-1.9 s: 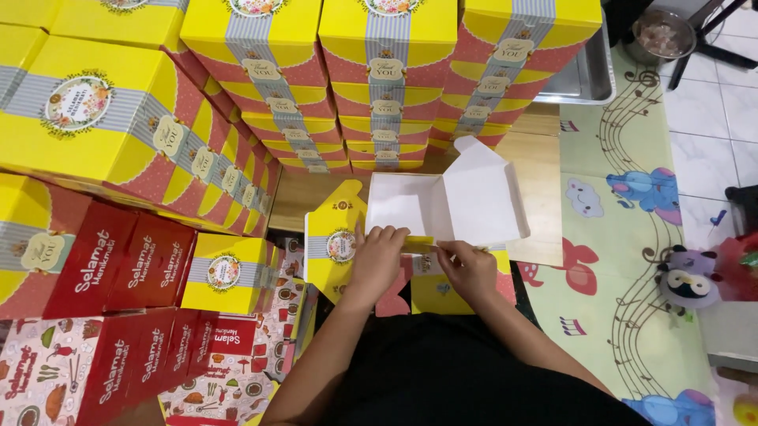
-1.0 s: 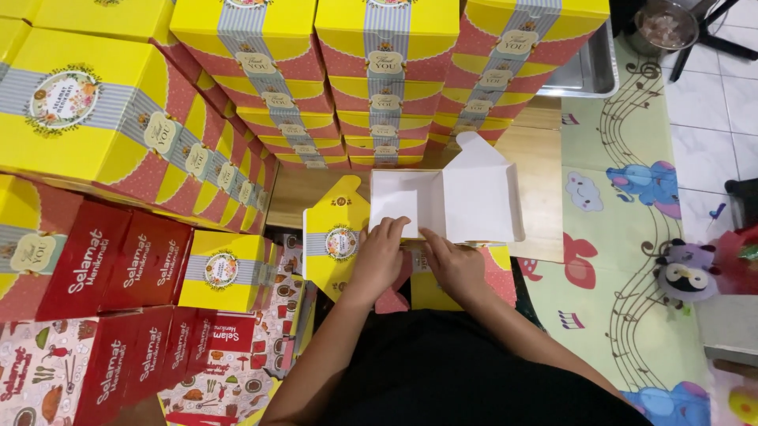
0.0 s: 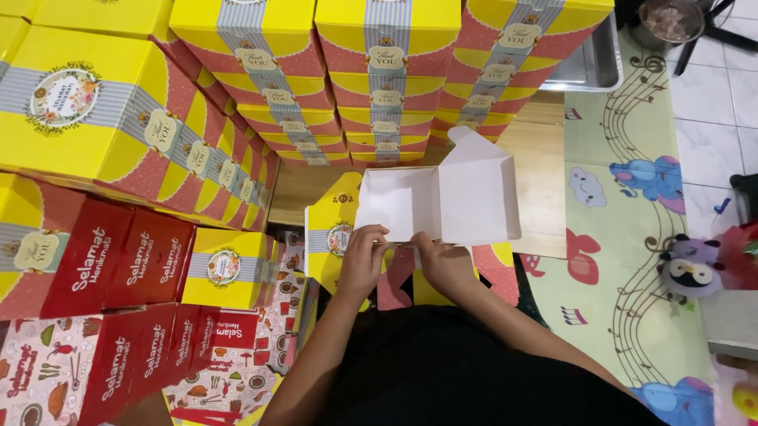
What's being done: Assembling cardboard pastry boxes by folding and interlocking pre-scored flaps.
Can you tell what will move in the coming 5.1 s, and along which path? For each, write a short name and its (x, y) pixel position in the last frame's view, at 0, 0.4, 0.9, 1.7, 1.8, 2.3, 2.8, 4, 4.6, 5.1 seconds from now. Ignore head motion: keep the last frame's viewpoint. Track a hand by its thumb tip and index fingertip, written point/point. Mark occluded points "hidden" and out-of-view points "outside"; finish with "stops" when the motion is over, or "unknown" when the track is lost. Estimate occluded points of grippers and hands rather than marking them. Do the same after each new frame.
yellow pastry box with lid: (436, 204) (437, 203) (439, 205) (452, 232) (458, 237) (411, 207) (408, 203) (415, 218) stops
left hand: (388, 243)/(385, 245) (395, 242)/(395, 243) (407, 245)/(405, 236) (407, 233)/(393, 207) (411, 246)/(393, 211) (378, 212)/(368, 199) (357, 189)/(336, 168) (378, 233)/(374, 194) (380, 235)/(380, 196) (383, 233)/(381, 195)
right hand: (428, 250)/(421, 245) (428, 248)/(422, 247) (426, 255)/(420, 251) (465, 276)/(461, 273) (469, 272)/(461, 266) (449, 217)/(456, 213) (454, 191)/(482, 157) (454, 226)/(451, 194) (456, 225)/(452, 192) (459, 222)/(452, 190)

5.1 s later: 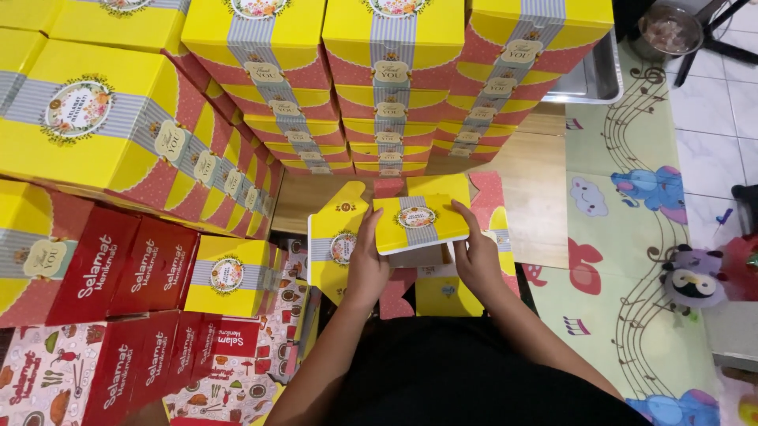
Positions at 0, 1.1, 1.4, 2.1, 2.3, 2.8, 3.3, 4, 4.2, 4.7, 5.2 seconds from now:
left hand: (384, 244)/(383, 205) (370, 239)/(375, 203) (376, 251)/(379, 209) (377, 246)/(381, 201) (377, 243)/(380, 200) (376, 244)/(378, 200) (372, 241)/(379, 199) (378, 263)/(364, 219) (378, 258)/(370, 235) (378, 258)/(378, 248) (378, 260)/(380, 251)
right hand: (460, 233)/(453, 201) (450, 252)/(447, 208) (448, 251)/(449, 207) (453, 229)/(446, 196) (458, 210)/(446, 187) (451, 225)/(442, 192) (451, 233)/(450, 195) (465, 238)/(458, 216) (457, 249)/(459, 232) (454, 247)/(448, 243) (452, 247)/(448, 244)

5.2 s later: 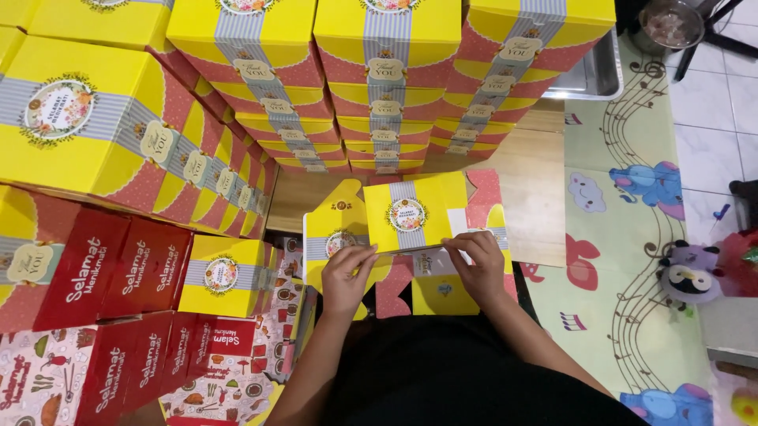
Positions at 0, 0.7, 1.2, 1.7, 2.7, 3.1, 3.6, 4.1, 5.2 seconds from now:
yellow pastry box with lid: (407, 217) (408, 216) (409, 217) (407, 221) (247, 307) (216, 287) (201, 282) stops
left hand: (374, 256)/(376, 247) (373, 253)/(377, 247) (372, 255)/(378, 248) (391, 267)/(360, 218) (279, 338)/(218, 336) (242, 306)/(185, 315) (237, 303)/(181, 308) (238, 297)/(184, 305) (284, 279)/(287, 246)
right hand: (449, 243)/(444, 240) (449, 242)/(445, 241) (449, 245)/(446, 242) (451, 243)/(451, 238) (424, 253)/(421, 232) (419, 253)/(418, 226) stops

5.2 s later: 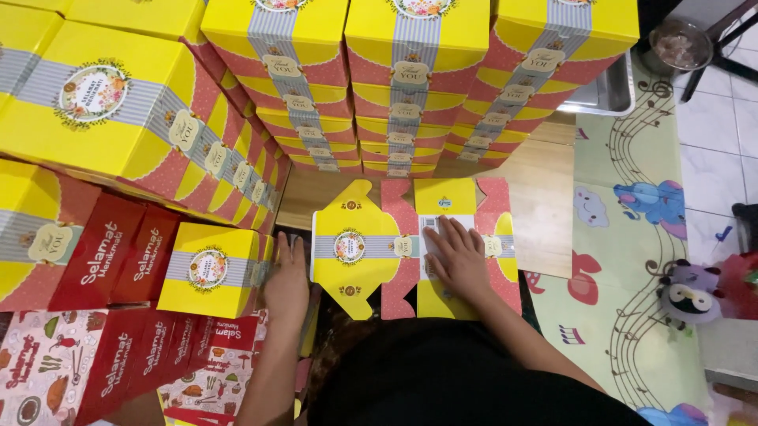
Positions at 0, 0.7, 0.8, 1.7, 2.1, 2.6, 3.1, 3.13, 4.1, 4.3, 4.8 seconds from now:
flat yellow and pink box blank: (415, 246) (415, 246) (415, 246) (415, 246) (413, 248) (412, 247) (417, 248) (418, 247) (420, 246) (420, 247) (432, 252)
left hand: (292, 274)/(296, 242) (289, 263)/(293, 242) (288, 265)/(292, 243) (326, 255)/(310, 242) (333, 275)/(324, 271) (333, 272)/(307, 256) (355, 274)/(310, 255) (355, 274)/(310, 255) (356, 273)/(311, 252) (356, 274)/(312, 253) (325, 261)/(289, 245)
right hand: (430, 254)/(425, 230) (430, 254)/(425, 230) (430, 254)/(425, 230) (445, 247)/(444, 220) (485, 265)/(503, 235) (490, 262)/(509, 235) (499, 260)/(520, 234) (500, 259)/(522, 234) (518, 248)/(527, 232) (515, 245)/(526, 227) (538, 250)/(544, 236)

